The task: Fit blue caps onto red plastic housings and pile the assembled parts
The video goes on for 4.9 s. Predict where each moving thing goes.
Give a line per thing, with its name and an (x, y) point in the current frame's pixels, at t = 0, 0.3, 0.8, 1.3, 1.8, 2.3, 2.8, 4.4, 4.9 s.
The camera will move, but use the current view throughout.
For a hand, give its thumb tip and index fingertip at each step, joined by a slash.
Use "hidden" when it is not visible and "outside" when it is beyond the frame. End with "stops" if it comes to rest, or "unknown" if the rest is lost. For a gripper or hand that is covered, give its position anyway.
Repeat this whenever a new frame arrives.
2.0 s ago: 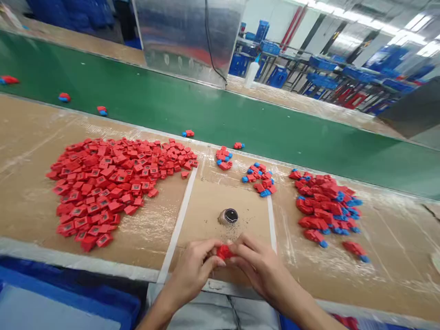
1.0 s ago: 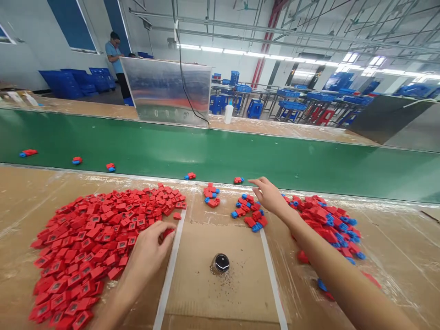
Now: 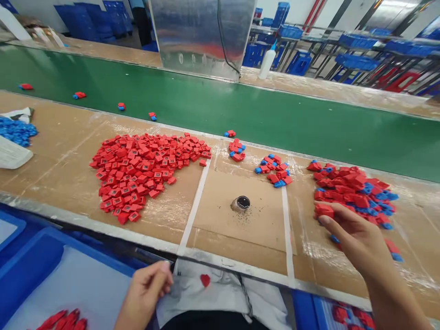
red part with blue cap: (324, 211) (317, 223) (316, 224) (282, 210) (259, 202) (255, 203) (244, 218) (264, 227) hidden
small red square housing: (205, 280) (224, 275) (222, 258) (219, 238) (215, 214) (229, 223) (233, 227) (255, 228) hidden
left hand: (173, 264)/(176, 285) (222, 279)/(226, 270) (234, 279)/(240, 271) unknown
right hand: (320, 216)/(315, 208) (313, 227)/(308, 217) (311, 229)/(303, 220) (279, 215)/(273, 213) (260, 207)/(253, 198) (256, 208)/(250, 201) (251, 225)/(241, 213) (274, 231)/(265, 222) (361, 179)/(355, 176)

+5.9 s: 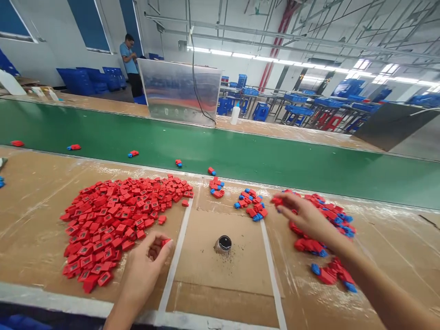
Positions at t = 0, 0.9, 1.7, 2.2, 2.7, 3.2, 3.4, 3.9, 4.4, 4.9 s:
red part with blue cap: (277, 201) (235, 247) (228, 259) (224, 275) (222, 281) (374, 254) hidden hidden hidden hidden
small red square housing: (166, 243) (214, 271) (220, 272) (221, 275) (219, 281) (341, 253) hidden hidden hidden hidden
red part with blue cap: (212, 171) (212, 171) (212, 171) (212, 171) (212, 171) (212, 171) (212, 171) (257, 173) (240, 228) (235, 245)
small red square housing: (185, 204) (185, 204) (185, 204) (185, 204) (185, 204) (181, 214) (179, 219) (174, 233) (205, 256) (219, 271)
left hand: (172, 241)/(168, 245) (218, 281)/(214, 273) (223, 284)/(221, 273) (225, 287)/(226, 276) (222, 288)/(228, 284) (193, 212)/(196, 207) (188, 200)/(191, 203) (177, 233)/(179, 229) (210, 261)/(207, 247) (225, 281)/(222, 262)
right hand: (278, 204)/(272, 196) (238, 248)/(232, 243) (233, 262)/(223, 252) (229, 280)/(220, 271) (227, 285)/(218, 285) (350, 257)/(345, 249) (347, 244)/(342, 236) (255, 175)/(257, 172) (247, 230)/(240, 223) (240, 249)/(234, 242)

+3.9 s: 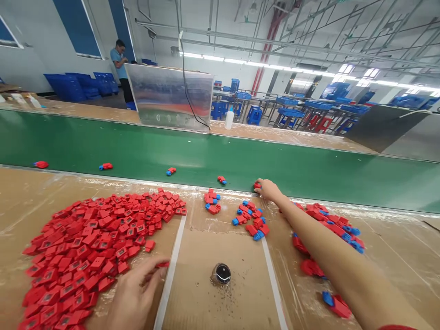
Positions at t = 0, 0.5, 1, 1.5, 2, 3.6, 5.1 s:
red part with blue cap: (257, 186) (246, 254) (241, 267) (242, 267) (236, 301) hidden hidden
small red square housing: (164, 264) (201, 294) (218, 317) (223, 316) (220, 319) hidden hidden
red part with blue cap: (222, 181) (222, 181) (222, 181) (222, 181) (222, 181) (267, 181) (239, 278)
left hand: (167, 266)/(170, 259) (208, 302)/(203, 281) outside/(222, 302) (229, 329)/(227, 308) outside/(228, 315) unknown
right hand: (253, 186)/(255, 182) (249, 260)/(241, 249) (242, 286)/(234, 276) (244, 288)/(236, 276) (236, 322)/(226, 305) (266, 180)/(268, 178) (242, 284)/(235, 276)

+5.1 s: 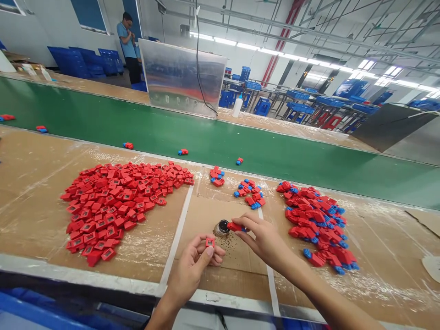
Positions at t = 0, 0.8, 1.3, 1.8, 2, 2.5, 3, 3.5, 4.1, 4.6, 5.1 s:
red part with blue cap: (236, 226) (227, 246) (223, 254) (239, 257) (327, 240) hidden hidden hidden hidden hidden hidden
small red square housing: (210, 243) (218, 252) (219, 257) (223, 262) (310, 238) hidden hidden hidden hidden hidden hidden
red part with blue cap: (239, 161) (239, 161) (239, 161) (239, 161) (239, 161) (239, 161) (270, 151) (252, 218) (234, 228) (233, 230) (228, 249)
small red square housing: (162, 202) (162, 202) (162, 202) (162, 202) (162, 202) (162, 203) (168, 215) (192, 237) (213, 248) (217, 251) (219, 253)
left hand: (214, 245)/(217, 241) (224, 259)/(229, 246) (222, 264)/(231, 256) (222, 270)/(227, 253) (179, 211)/(177, 201) (163, 196)/(160, 200) (173, 215)/(176, 212) (200, 238)/(204, 232) (218, 254)/(220, 243) (223, 258)/(223, 247) (223, 261)/(229, 250)
right hand: (237, 231)/(232, 225) (231, 251)/(221, 242) (229, 259)/(222, 260) (238, 261)/(229, 256) (317, 243)/(312, 235) (277, 165)/(277, 163) (273, 171)/(273, 169) (254, 224)/(247, 216) (240, 232)/(232, 224) (239, 235)/(231, 227) (232, 254)/(223, 245)

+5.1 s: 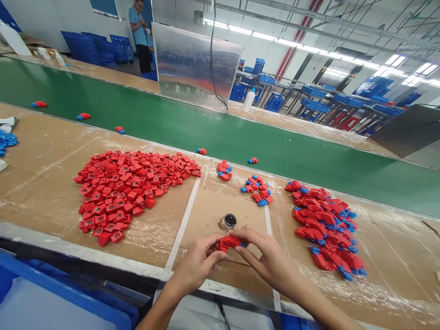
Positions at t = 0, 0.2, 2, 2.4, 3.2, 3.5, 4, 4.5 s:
red part with blue cap: (253, 160) (253, 160) hidden hidden (246, 217) (242, 219) (241, 219) (236, 240)
small red square housing: hidden hidden hidden (158, 222) (207, 239) (221, 241) (224, 244) (225, 245)
right hand: (238, 246)/(228, 237) (238, 249)/(227, 242) (270, 159)/(274, 159) unknown

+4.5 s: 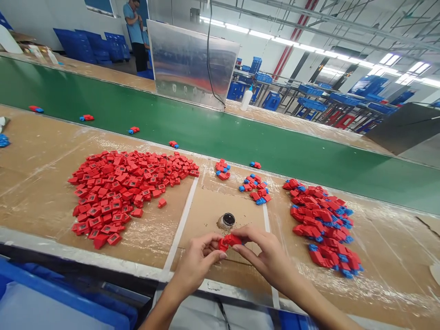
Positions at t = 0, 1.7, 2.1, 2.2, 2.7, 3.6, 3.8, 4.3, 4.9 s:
red part with blue cap: (255, 165) (255, 165) (261, 170) (263, 171) (271, 177) (240, 220) (241, 219) (231, 230) (223, 241)
small red square housing: (162, 203) hidden (160, 210) (167, 213) (189, 222) (204, 231) (207, 235) (217, 241) (217, 245)
right hand: (235, 246)/(231, 237) (320, 192)/(316, 190) (271, 164)/(279, 168) (274, 168)/(282, 170) (271, 185)/(265, 178) (240, 223)/(234, 219) (241, 223)/(234, 219) (235, 233)/(226, 224) (229, 245)/(221, 240)

